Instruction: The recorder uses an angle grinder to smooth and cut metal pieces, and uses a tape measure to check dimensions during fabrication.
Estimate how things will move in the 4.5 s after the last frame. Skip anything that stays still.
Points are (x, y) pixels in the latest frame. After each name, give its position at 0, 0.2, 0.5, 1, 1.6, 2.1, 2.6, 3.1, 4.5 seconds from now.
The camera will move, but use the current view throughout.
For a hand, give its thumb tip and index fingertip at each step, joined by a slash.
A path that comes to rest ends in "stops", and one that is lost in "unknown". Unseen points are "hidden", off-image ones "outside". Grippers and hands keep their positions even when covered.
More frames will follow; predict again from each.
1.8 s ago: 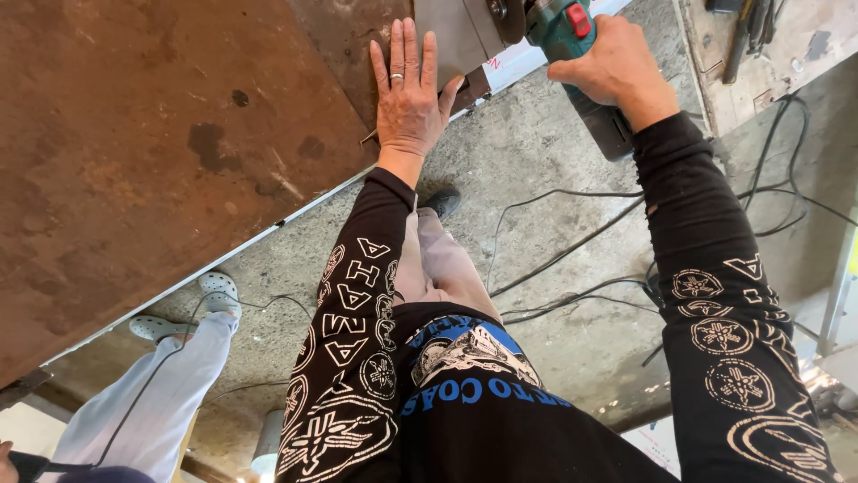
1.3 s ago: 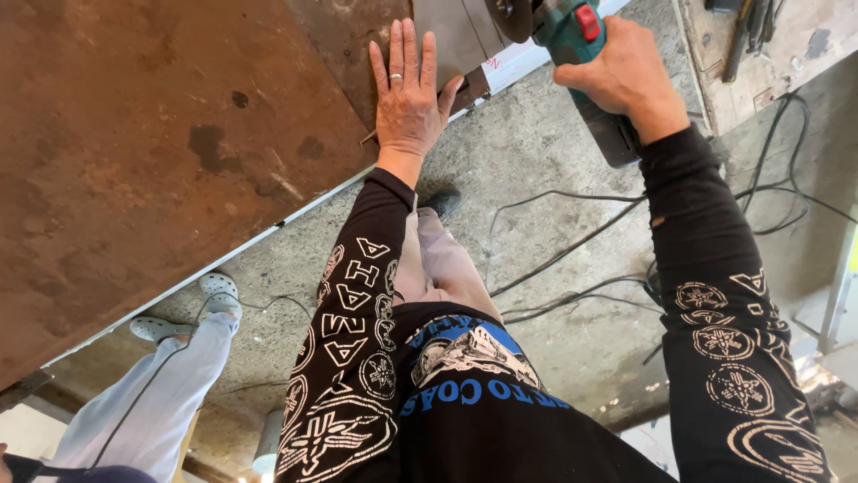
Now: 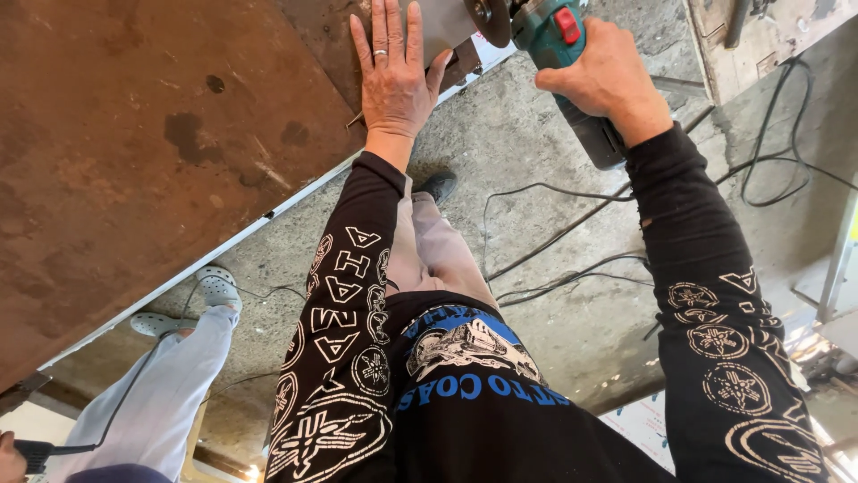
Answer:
teal angle grinder: (559, 54) (560, 51) (559, 56) (559, 56) (562, 67) (562, 53) (563, 57) (557, 36) (559, 42)

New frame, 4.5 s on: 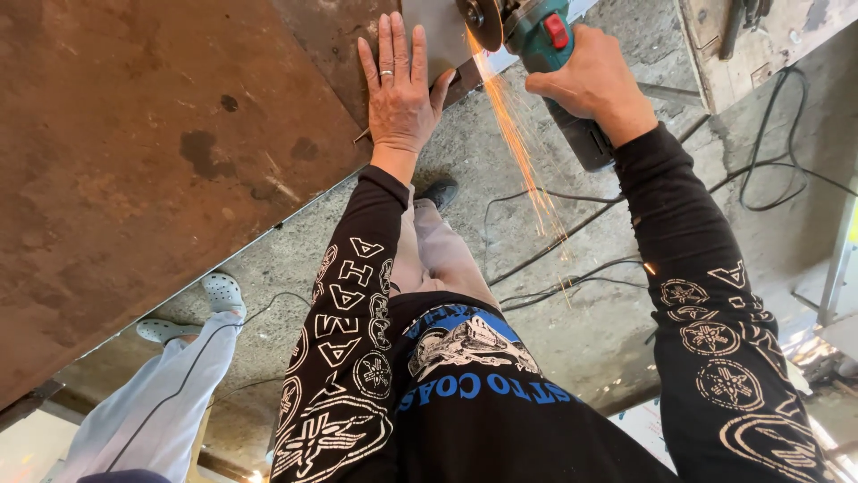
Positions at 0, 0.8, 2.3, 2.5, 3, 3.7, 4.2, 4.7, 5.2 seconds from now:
teal angle grinder: (550, 54) (544, 39) (544, 43) (543, 43) (545, 43) (618, 151) (580, 314) (563, 294) (556, 197)
gray metal plate: (438, 32) (438, 30) (440, 27) (439, 28) (442, 28) (434, 37) (446, 20) (438, 84) (438, 112)
left hand: (451, 66)/(415, 21) (449, 66)/(413, 21) (449, 67)/(414, 22) (448, 68)/(413, 22) (451, 67)/(416, 21) (443, 58)/(395, 13) (466, 27)/outside (445, 112)/(412, 53) (441, 139)/(427, 86)
right hand: (535, 80)/(567, 58) (527, 64)/(563, 37) (527, 70)/(563, 47) (528, 70)/(566, 46) (529, 67)/(569, 44) (601, 170)/(616, 164) (570, 317)/(569, 320) (550, 299)/(555, 293) (545, 211)/(567, 188)

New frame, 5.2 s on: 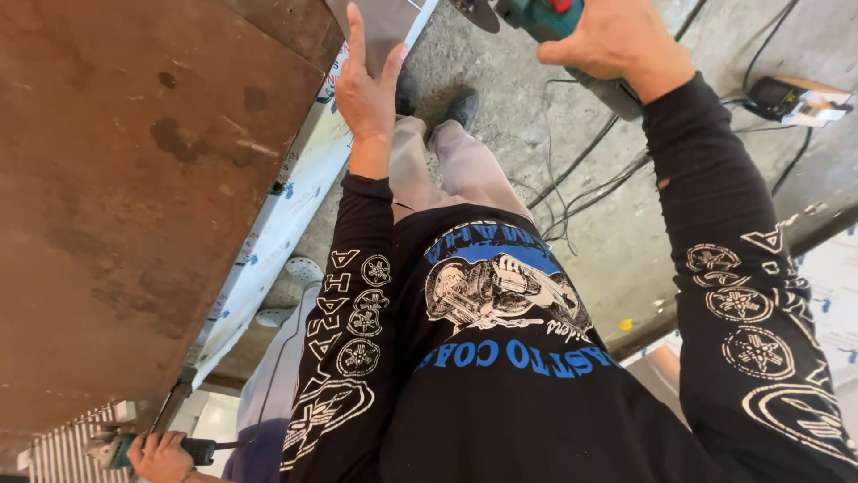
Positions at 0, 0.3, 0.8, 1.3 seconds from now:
teal angle grinder: (556, 27) (549, 14) (542, 10) (537, 6)
right hand: (548, 53)/(569, 6) (539, 40)/outside (535, 38)/outside (527, 31)/outside

